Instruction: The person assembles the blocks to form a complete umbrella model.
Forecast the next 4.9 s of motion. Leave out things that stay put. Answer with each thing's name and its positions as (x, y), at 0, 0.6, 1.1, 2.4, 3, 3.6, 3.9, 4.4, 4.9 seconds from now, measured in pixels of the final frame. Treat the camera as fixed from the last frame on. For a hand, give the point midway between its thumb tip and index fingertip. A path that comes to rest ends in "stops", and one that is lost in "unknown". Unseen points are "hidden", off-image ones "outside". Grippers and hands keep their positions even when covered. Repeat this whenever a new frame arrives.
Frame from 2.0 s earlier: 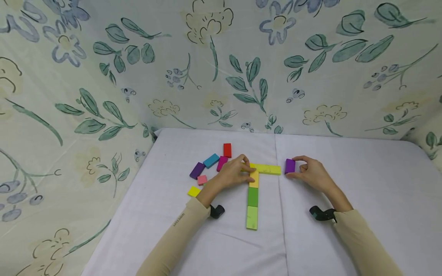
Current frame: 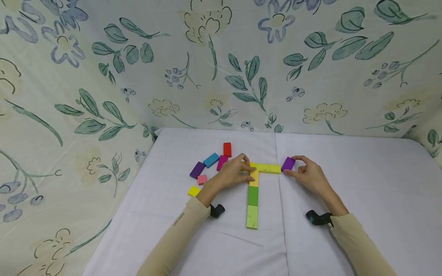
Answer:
left hand: (259, 175) (259, 175) (259, 175) (259, 175) (258, 168) (251, 163) stops
right hand: (292, 165) (293, 164) (296, 162) (325, 176) stops

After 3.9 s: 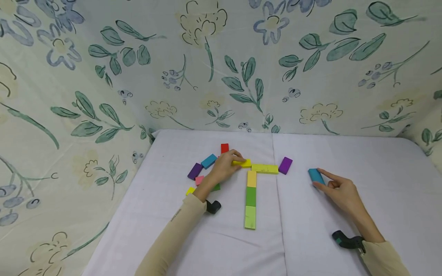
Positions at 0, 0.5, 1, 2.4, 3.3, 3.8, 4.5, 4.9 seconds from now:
blue block: (316, 177) (317, 177) (316, 177) (316, 177) (312, 173) (298, 148) (287, 149) (286, 149)
left hand: (248, 164) (247, 165) (248, 166) (259, 173) stops
right hand: (322, 176) (322, 176) (322, 176) (322, 175) (318, 174) (301, 149) (291, 147) (289, 148)

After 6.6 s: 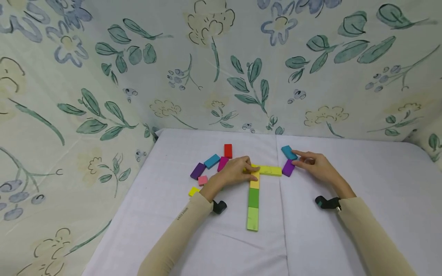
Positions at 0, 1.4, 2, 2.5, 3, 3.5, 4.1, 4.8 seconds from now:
red block: (228, 151) (228, 151) (229, 151) (230, 150) (231, 148) (231, 148) (243, 143) (270, 139)
left hand: (262, 174) (262, 175) (237, 148) (235, 152) (235, 150) (234, 149) (247, 144) (273, 139)

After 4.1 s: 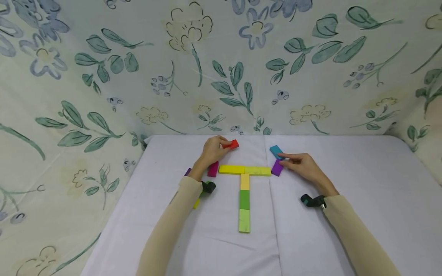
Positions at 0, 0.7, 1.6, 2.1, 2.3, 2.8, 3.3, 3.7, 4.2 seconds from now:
red block: (231, 145) (258, 140) (264, 144) stops
left hand: (235, 146) (261, 140) (267, 143) (268, 144) (268, 144) (268, 143) (268, 143) (268, 142) (251, 140)

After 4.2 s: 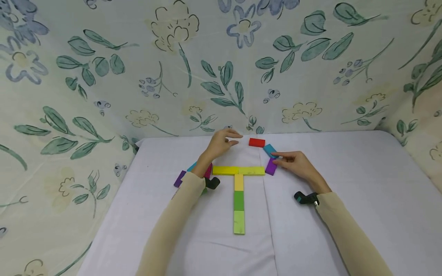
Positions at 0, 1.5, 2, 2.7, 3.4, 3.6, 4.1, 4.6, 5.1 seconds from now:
magenta block: (209, 171) (207, 165) (207, 162) stops
left hand: (243, 140) (208, 167) stops
right hand: (276, 159) (277, 159) (277, 158) (276, 158) (275, 158) (276, 159) (277, 151) (275, 150) (272, 150)

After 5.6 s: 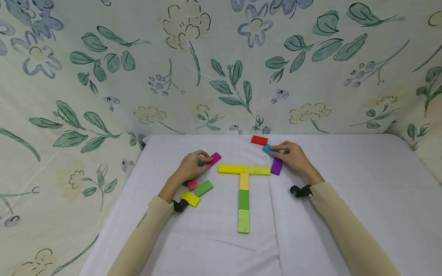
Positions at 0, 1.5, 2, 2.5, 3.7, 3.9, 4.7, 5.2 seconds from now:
red block: (260, 140) (260, 140) (260, 140) (257, 140) (251, 146) stops
right hand: (275, 151) (275, 152) (270, 140) (263, 140) (257, 146) (258, 146) (268, 147) (266, 148)

